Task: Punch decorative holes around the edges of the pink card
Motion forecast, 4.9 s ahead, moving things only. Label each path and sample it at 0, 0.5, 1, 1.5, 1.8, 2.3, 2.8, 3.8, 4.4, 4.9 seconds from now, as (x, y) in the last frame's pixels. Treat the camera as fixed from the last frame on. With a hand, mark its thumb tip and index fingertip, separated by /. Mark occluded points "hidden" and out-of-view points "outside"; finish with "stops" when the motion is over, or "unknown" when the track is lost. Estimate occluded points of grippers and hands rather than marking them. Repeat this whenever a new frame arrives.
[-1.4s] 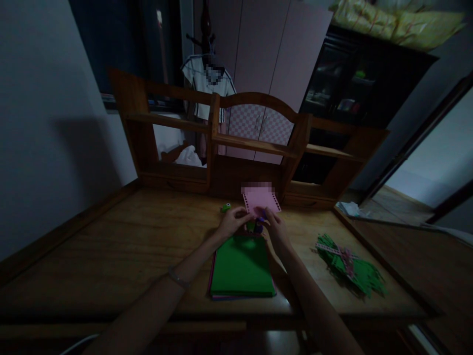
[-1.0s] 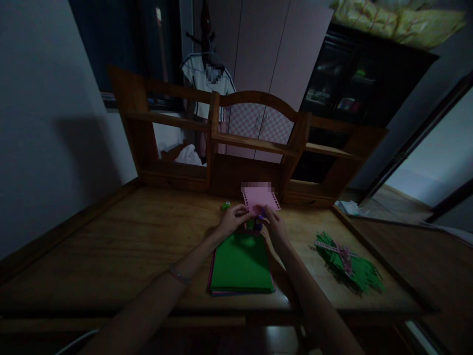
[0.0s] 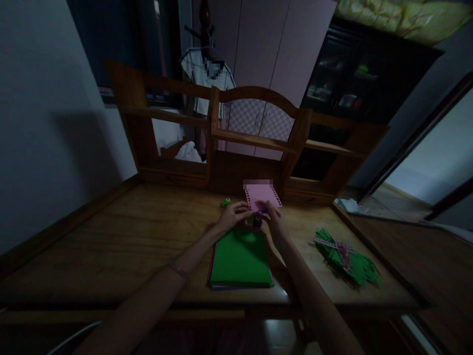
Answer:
pink card with punched edges: (262, 196) (262, 196) (262, 197) (251, 196) (251, 200) (250, 201) (245, 194) (228, 187) (233, 188) (231, 195)
purple craft punch: (263, 210) (263, 210) (264, 209) (257, 215) (258, 215) (262, 213) (266, 207) (273, 212) (270, 215) (270, 217)
left hand: (253, 213)/(251, 210) (253, 213)/(251, 210) (251, 209)/(252, 208) (252, 209)/(255, 217) (254, 210)/(257, 219) (255, 219)/(255, 232) (250, 207)/(250, 222) (238, 196)/(242, 210) (243, 202)/(244, 210) (248, 207)/(247, 212)
right hand: (270, 204)/(262, 203) (270, 204)/(261, 203) (270, 204)/(261, 203) (261, 209)/(253, 210) (260, 210)/(252, 214) (265, 207)/(257, 207) (271, 203)/(262, 201) (267, 209)/(270, 206) (263, 212)/(263, 210) (263, 212)/(263, 211)

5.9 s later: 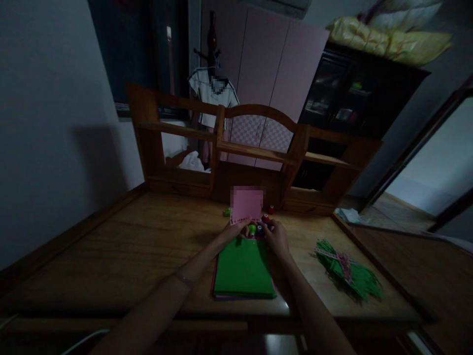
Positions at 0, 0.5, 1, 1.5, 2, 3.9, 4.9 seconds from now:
pink card with punched edges: (246, 205) (246, 206) (241, 202) (236, 199) (231, 198) hidden (238, 207)
purple craft punch: (271, 227) (270, 227) (270, 226) (271, 227) hidden (280, 222) (280, 222)
red craft punch: (271, 209) (271, 209) (271, 209) (271, 209) (271, 209) (258, 215) (255, 215)
right hand: (263, 223)/(264, 223) (263, 223)/(264, 223) (263, 224)/(265, 222) (264, 223)/(264, 223) (269, 220)/(269, 217) (258, 220)/(257, 214) (257, 222)/(256, 215)

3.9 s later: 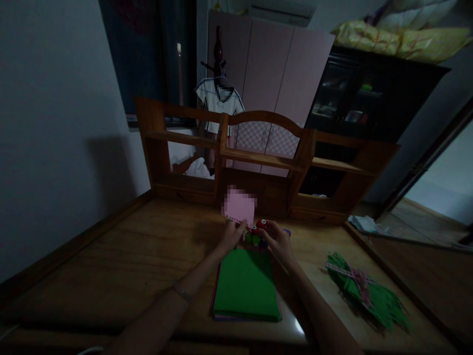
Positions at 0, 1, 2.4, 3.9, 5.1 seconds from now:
pink card with punched edges: hidden (241, 216) (247, 216) (251, 221) (250, 221)
red craft punch: (262, 225) (259, 225) (258, 233) hidden (259, 238)

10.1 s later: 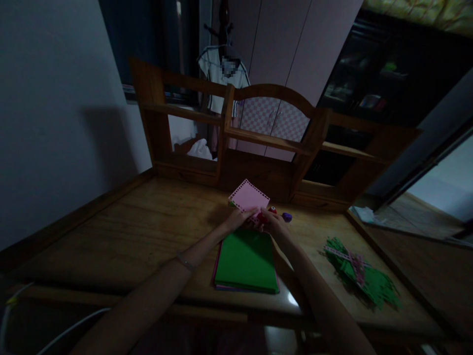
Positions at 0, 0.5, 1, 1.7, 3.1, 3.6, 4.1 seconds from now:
red craft punch: (261, 217) (260, 218) (259, 219) (260, 217) (268, 214) stops
left hand: (259, 209)/(260, 208) (259, 210)/(260, 211) (258, 215)/(259, 221) (258, 210)/(260, 217) (261, 215)/(262, 215) (258, 207)/(257, 207) (257, 206)/(255, 204)
right hand: (263, 210)/(259, 218) (263, 211)/(259, 218) (262, 210)/(259, 217) (264, 209)/(260, 217) (272, 207)/(267, 214) (275, 203)/(268, 209) (273, 203)/(267, 209)

